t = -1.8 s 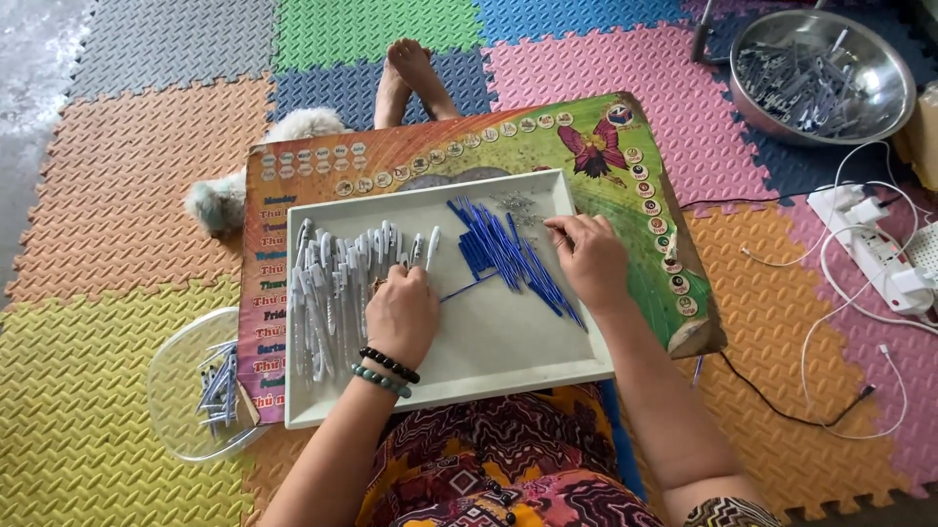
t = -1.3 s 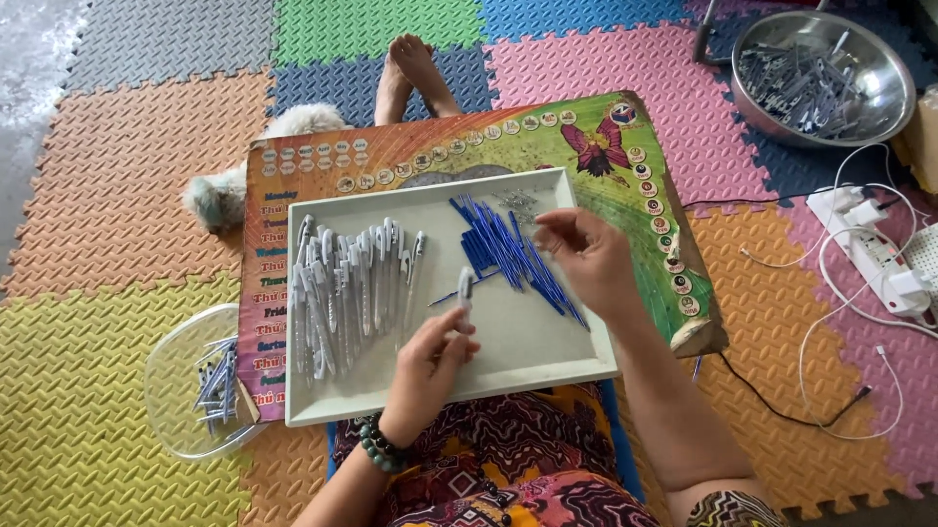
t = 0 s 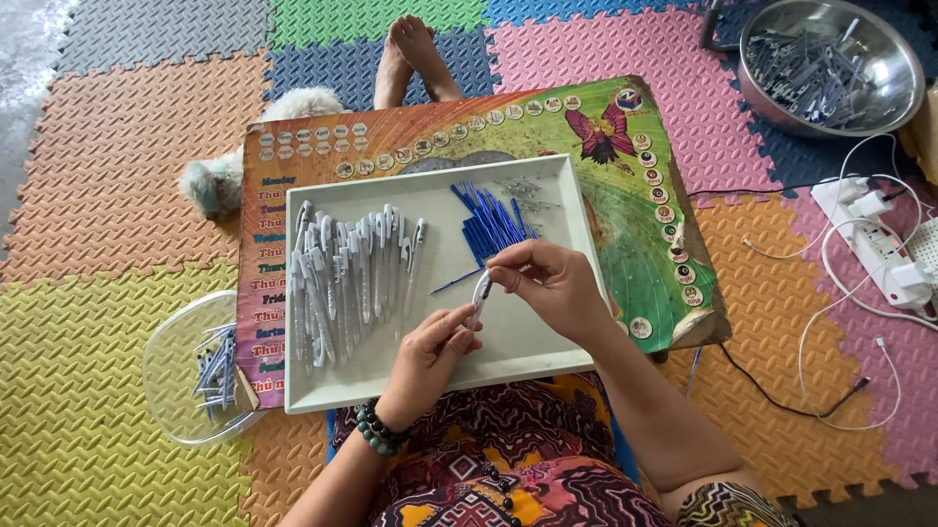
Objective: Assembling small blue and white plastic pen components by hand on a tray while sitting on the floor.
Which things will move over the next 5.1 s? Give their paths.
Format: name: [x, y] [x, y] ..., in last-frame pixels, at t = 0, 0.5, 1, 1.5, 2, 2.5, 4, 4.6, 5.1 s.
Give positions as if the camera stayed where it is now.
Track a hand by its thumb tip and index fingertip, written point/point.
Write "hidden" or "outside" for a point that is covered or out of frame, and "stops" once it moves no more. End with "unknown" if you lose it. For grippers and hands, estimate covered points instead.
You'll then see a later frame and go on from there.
clear pen barrel with white clip: [475, 309] [479, 305] [478, 305] [479, 302] [471, 300] [455, 288] [473, 305] stops
left hand: [465, 330]/[476, 301] [466, 331]/[477, 303] [467, 332]/[476, 303] [466, 331]/[477, 301] [465, 337]/[473, 304] [452, 325]/[452, 291] [466, 335]/[470, 301] stops
right hand: [493, 274]/[492, 267] [494, 273]/[491, 267] [498, 272]/[493, 269] [500, 268]/[493, 266] [584, 139]/[606, 81] [548, 230]/[551, 229] [506, 211]/[518, 169] [525, 206]/[525, 201] [521, 225]/[517, 204]

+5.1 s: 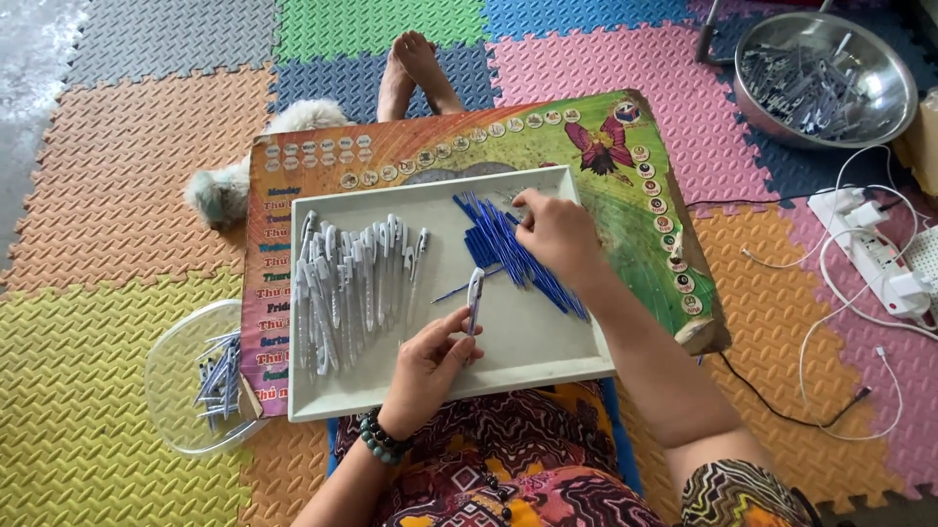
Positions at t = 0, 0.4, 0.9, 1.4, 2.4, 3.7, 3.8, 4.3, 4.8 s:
clear pen barrel with white clip: [473, 306] [471, 305] [475, 308] [478, 308] [478, 309] [412, 304] [305, 302] hidden hidden
short blue pen plunger: hidden [504, 240] [496, 241] [496, 247] [494, 261] hidden hidden hidden hidden
left hand: [467, 340]/[467, 304] [467, 339]/[466, 303] [468, 341]/[469, 304] [471, 340]/[472, 305] [469, 340]/[472, 305] [416, 340]/[418, 313] [317, 342]/[306, 310] [191, 340]/[174, 327] [426, 288]/[416, 260]
right hand: [522, 231]/[518, 210] [515, 243]/[500, 198] [499, 247]/[492, 207] [494, 251]/[491, 219] [496, 260]/[485, 241] [513, 241]/[507, 231] [528, 243]/[523, 233] [563, 220]/[562, 217] [546, 248]/[553, 243]

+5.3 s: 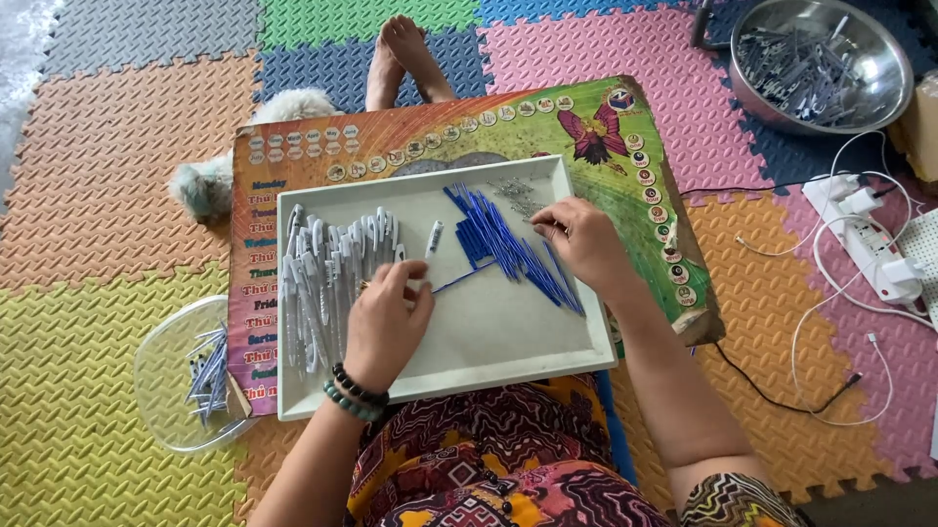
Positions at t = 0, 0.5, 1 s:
clear pen barrel with white clip: [427, 262] [443, 288] [468, 298]
left hand: [424, 289]/[421, 270] [449, 310]/[444, 292] [466, 325]/[467, 305]
right hand: [531, 230]/[535, 226] [528, 225]/[531, 217] [478, 252]/[482, 237]

